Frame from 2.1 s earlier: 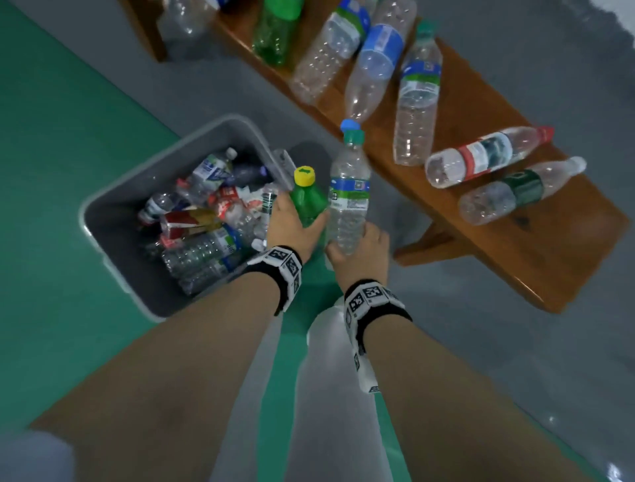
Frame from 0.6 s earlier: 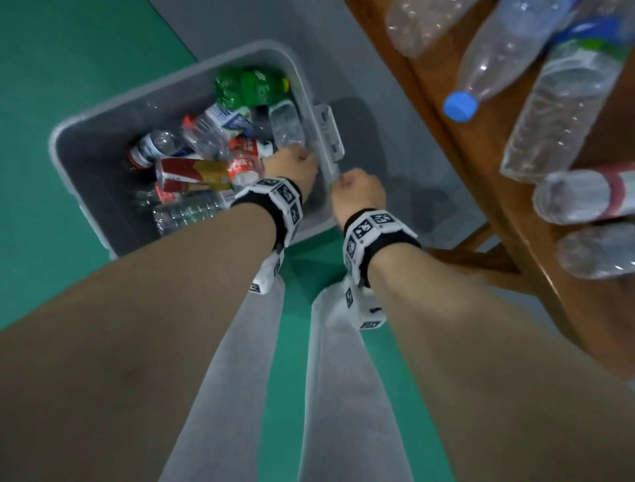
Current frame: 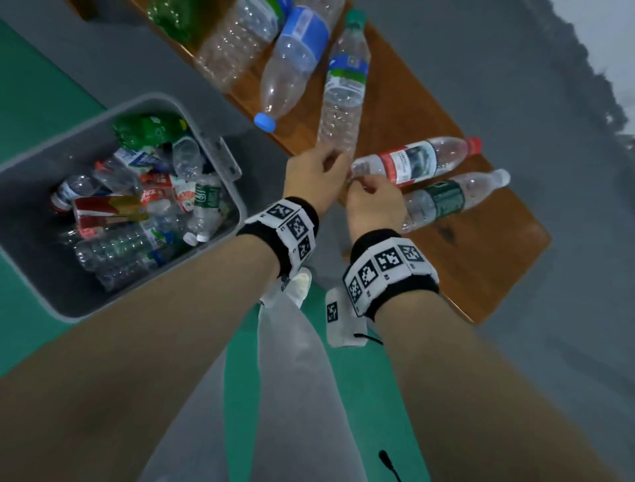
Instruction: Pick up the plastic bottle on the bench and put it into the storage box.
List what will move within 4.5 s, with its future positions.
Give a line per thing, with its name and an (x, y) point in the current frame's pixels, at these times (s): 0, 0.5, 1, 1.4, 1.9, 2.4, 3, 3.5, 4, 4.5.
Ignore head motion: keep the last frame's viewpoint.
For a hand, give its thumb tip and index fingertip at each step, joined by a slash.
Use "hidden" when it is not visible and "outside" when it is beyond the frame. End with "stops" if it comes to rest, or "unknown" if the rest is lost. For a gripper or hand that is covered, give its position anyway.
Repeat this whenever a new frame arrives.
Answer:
clear bottle with red cap and red-white label: (412, 162) (418, 159) (405, 165) (356, 171) (159, 213) (112, 267) (120, 263) stops
clear bottle with white cap and dark green label: (449, 197) (442, 198) (442, 183) (413, 199) (221, 201) (158, 222) (124, 221) stops
clear bottle with blue cap and light blue label: (299, 48) (299, 48) (299, 48) (299, 48) (299, 48) (299, 48) (299, 48) (299, 48) (295, 37) (312, 56)
left hand: (346, 155)/(350, 162) (412, 185)/(399, 129) (399, 193)/(379, 172) (340, 205)/(321, 168) (151, 235)/(127, 218) (103, 281)/(89, 260) (91, 249)/(102, 244) (175, 158)/(186, 155) (278, 38)/(282, 34) (303, 83)/(285, 31)
right hand: (361, 179)/(355, 177) (427, 201)/(480, 218) (406, 207)/(463, 220) (340, 217)/(390, 210) (168, 246)/(205, 213) (149, 252)/(152, 215) (136, 239)/(135, 219) (205, 153)/(205, 151) (335, 94)/(369, 69) (326, 98)/(375, 84)

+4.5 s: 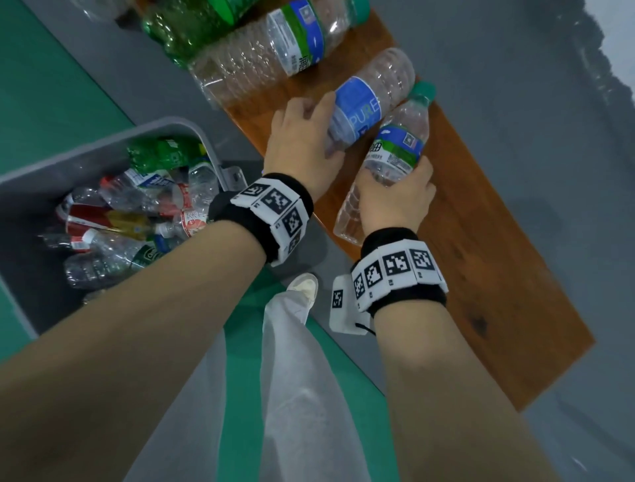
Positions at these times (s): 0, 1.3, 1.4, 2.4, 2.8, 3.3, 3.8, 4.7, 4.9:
clear bottle with blue cap and light blue label: (352, 109) (114, 227) (147, 227) stops
clear bottle with teal cap and blue-green label: (389, 161) (144, 221) (178, 204) stops
green soda bottle with yellow cap: (198, 20) (198, 20) (198, 20) (198, 20) outside (208, 77) (46, 230) (38, 239) (38, 239)
clear bottle with teal cap and blue-green label: (278, 48) (278, 48) (278, 48) (278, 48) (287, 52) (269, 134) (93, 227) (83, 228) (82, 228)
left hand: (339, 148)/(327, 89) (112, 247)/(100, 237) (118, 254)/(118, 251) outside (194, 2)/outside (196, 156)/(169, 114) (60, 266)/(34, 257) (18, 197)/(23, 190) (8, 103)/(12, 94)
right hand: (364, 168)/(422, 156) (131, 243)/(151, 206) (143, 244)/(162, 209) (242, 67)/(274, 55) (227, 41)/(294, 86) (190, 169)/(259, 151) (44, 266)/(98, 236) (59, 188)/(77, 173) (63, 106)/(78, 94)

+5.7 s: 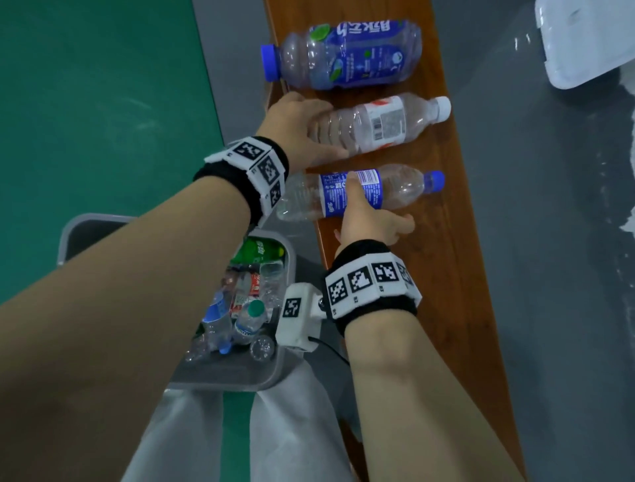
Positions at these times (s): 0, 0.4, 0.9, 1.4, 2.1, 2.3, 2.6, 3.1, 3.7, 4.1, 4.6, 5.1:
clear Pepsi bottle with blue label: (357, 192) (347, 211) (209, 295) (203, 332) (198, 331) stops
clear bottle with white cap and white-orange label: (377, 123) (345, 149) (171, 260) (177, 318) hidden hidden hidden hidden hidden (155, 319) stops
wide blue drink bottle with blue cap: (345, 56) (345, 56) (345, 56) (345, 56) (345, 56) (345, 56) (333, 40) (285, 16) (187, 193) (169, 284) (182, 293) (182, 293)
left hand: (345, 147)/(328, 104) (315, 177)/(300, 139) (169, 299)/(156, 272) (177, 342)/(168, 331) (238, 154)/(247, 150) (251, 77)/(266, 71) (265, 58)/(278, 50) (284, 15)/(279, 42) (172, 212)/(169, 208) (154, 311)/(146, 296) (195, 339)/(182, 294) (185, 340)/(180, 294)
right hand: (346, 177)/(399, 214) (327, 208)/(389, 217) (189, 301)/(238, 276) (208, 325)/(245, 305) (301, 142)/(338, 131) (342, 95)/(399, 54) (359, 69)/(396, 37) (276, 63)/(294, 21) (174, 216)/(184, 188) (154, 321)/(163, 294) (244, 329)/(261, 303) (263, 303)/(260, 297)

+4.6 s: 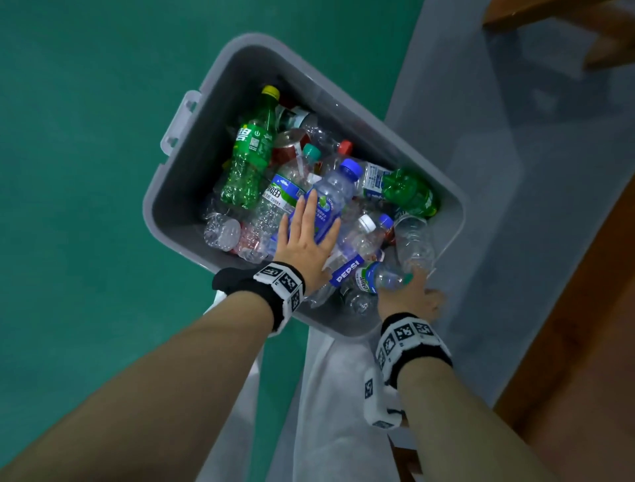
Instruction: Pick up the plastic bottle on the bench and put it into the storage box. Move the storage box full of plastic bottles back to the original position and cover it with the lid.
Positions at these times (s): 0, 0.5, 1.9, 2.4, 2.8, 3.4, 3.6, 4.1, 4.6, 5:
green soda bottle with yellow cap: (410, 193) (410, 193) (410, 193) (410, 196) (410, 199) (410, 204) (424, 237) (448, 376) (550, 303) hidden
clear bottle with teal cap and blue-green label: (414, 241) (414, 241) (414, 241) hidden hidden hidden (416, 326) outside outside hidden
clear bottle with red cap and red-white label: (226, 235) (226, 235) (226, 235) (226, 234) (232, 233) (201, 208) (150, 178) outside hidden hidden
clear bottle with teal cap and blue-green label: (377, 278) (385, 277) (386, 248) (380, 269) (383, 259) (378, 286) (358, 330) outside hidden hidden
green soda bottle with yellow cap: (252, 149) (252, 149) (252, 149) (256, 134) (259, 130) (264, 94) (252, 43) outside hidden hidden
clear bottle with teal cap and blue-green label: (279, 201) (279, 201) (279, 201) (279, 201) (284, 200) (274, 187) (245, 169) (12, 24) hidden hidden
clear Pepsi bottle with blue label: (349, 266) (349, 266) (349, 266) (342, 272) (341, 270) (318, 298) (282, 338) hidden hidden hidden
clear bottle with white cap and white-orange label: (347, 245) (347, 245) (347, 245) (329, 255) (324, 259) (303, 287) (257, 325) hidden hidden hidden
wide blue drink bottle with blue cap: (322, 207) (319, 205) (324, 206) (320, 215) (321, 216) (319, 218) (297, 220) (142, 229) hidden hidden
gray plastic storage box: (301, 189) (301, 189) (301, 189) (284, 205) (294, 202) (288, 187) (275, 180) (120, 157) hidden hidden
left hand: (328, 270)/(338, 214) (307, 262)/(334, 211) (342, 262)/(350, 216) (264, 241)/(240, 236) (254, 275)/(240, 288) (232, 274)/(208, 283) (168, 268)/(143, 278) outside unknown
right hand: (387, 288)/(412, 267) (423, 272)/(413, 261) (392, 260)/(392, 210) (355, 161)/(370, 130) (329, 146)/(366, 92) (365, 143)/(404, 88) (383, 138)/(441, 63) (499, 138)/outside unknown

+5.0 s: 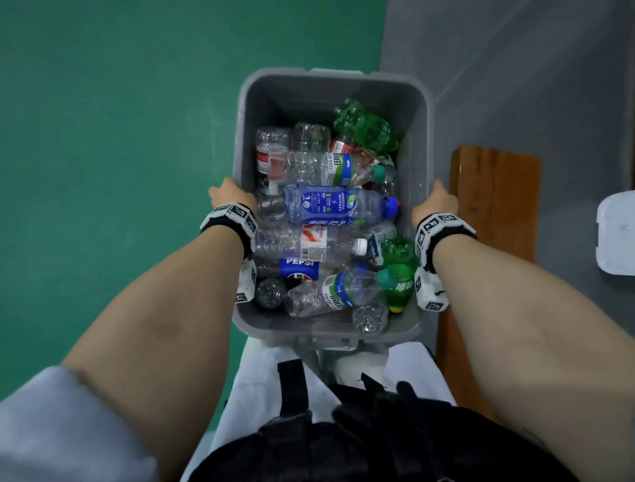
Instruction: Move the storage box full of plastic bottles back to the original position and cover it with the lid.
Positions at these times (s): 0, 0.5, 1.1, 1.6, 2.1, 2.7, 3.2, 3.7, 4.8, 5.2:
green soda bottle with yellow cap: (398, 271) (417, 163) (491, 71) (585, 46) outside (608, 211) (540, 250) (517, 267) (502, 270) (502, 270)
clear bottle with teal cap and blue-green label: (370, 316) (386, 168) (473, 27) outside outside outside (607, 198) (573, 226) (566, 230) (566, 230)
clear bottle with red cap and red-white label: (272, 159) (323, 9) outside outside outside outside outside (616, 198) (608, 202) (608, 202)
clear bottle with teal cap and blue-green label: (337, 292) (358, 135) outside outside outside outside (632, 186) (596, 214) (595, 208) (595, 208)
green soda bottle with yellow cap: (365, 127) outside outside outside outside outside outside outside outside outside
clear bottle with teal cap and blue-green label: (327, 170) (375, 28) outside outside outside outside outside (624, 220) outside outside
clear Pepsi bottle with blue label: (302, 269) (328, 111) outside outside outside outside outside (610, 199) stops
clear bottle with white cap and white-orange label: (310, 244) (341, 92) outside outside outside outside outside (612, 204) (628, 196) (628, 196)
wide blue drink bottle with blue cap: (338, 205) (381, 42) outside outside outside outside outside (632, 218) outside outside
gray plastic storage box: (332, 207) (369, 76) outside outside outside outside outside (606, 225) (595, 222) (595, 222)
white plastic box lid: (617, 234) (617, 234) (617, 234) (617, 234) (617, 234) (617, 234) (617, 234) (617, 234) (617, 234) outside
left hand: (237, 196)/(237, 192) (283, 29)/(281, 31) outside outside outside outside outside (607, 179)/(604, 176) outside outside
right hand: (428, 207)/(436, 190) (467, 84)/(478, 71) outside outside outside outside outside (610, 266)/(614, 274) outside outside

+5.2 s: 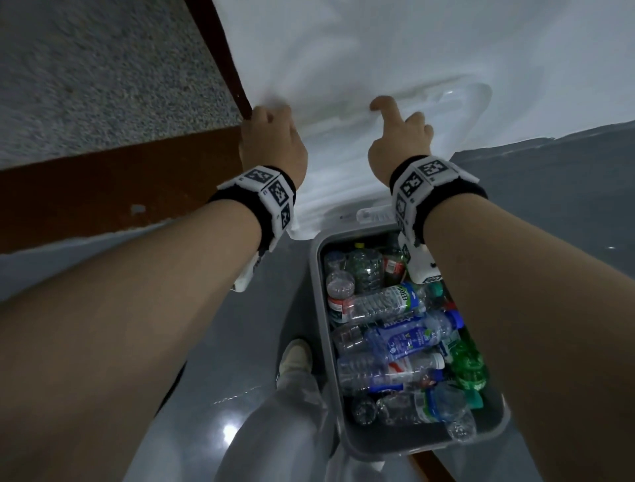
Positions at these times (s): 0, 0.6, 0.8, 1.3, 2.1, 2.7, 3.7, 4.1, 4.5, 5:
white plastic box lid: (352, 154) (387, 215) (406, 245) (416, 291) (402, 320) (389, 320) stops
left hand: (282, 124)/(285, 113) (330, 219)/(335, 225) (360, 272)/(365, 267) (429, 362)/(431, 337) (441, 431)/(459, 369) (429, 424)/(442, 359) (427, 421)/(442, 357) stops
right hand: (396, 152)/(370, 112) (403, 218)/(398, 215) (446, 281)/(493, 258) (469, 406)/(522, 415) (437, 442)/(430, 455) (431, 428)/(430, 439) (429, 427)/(425, 439) (435, 436)/(452, 461) (426, 426)/(422, 446) (428, 434)/(425, 441)

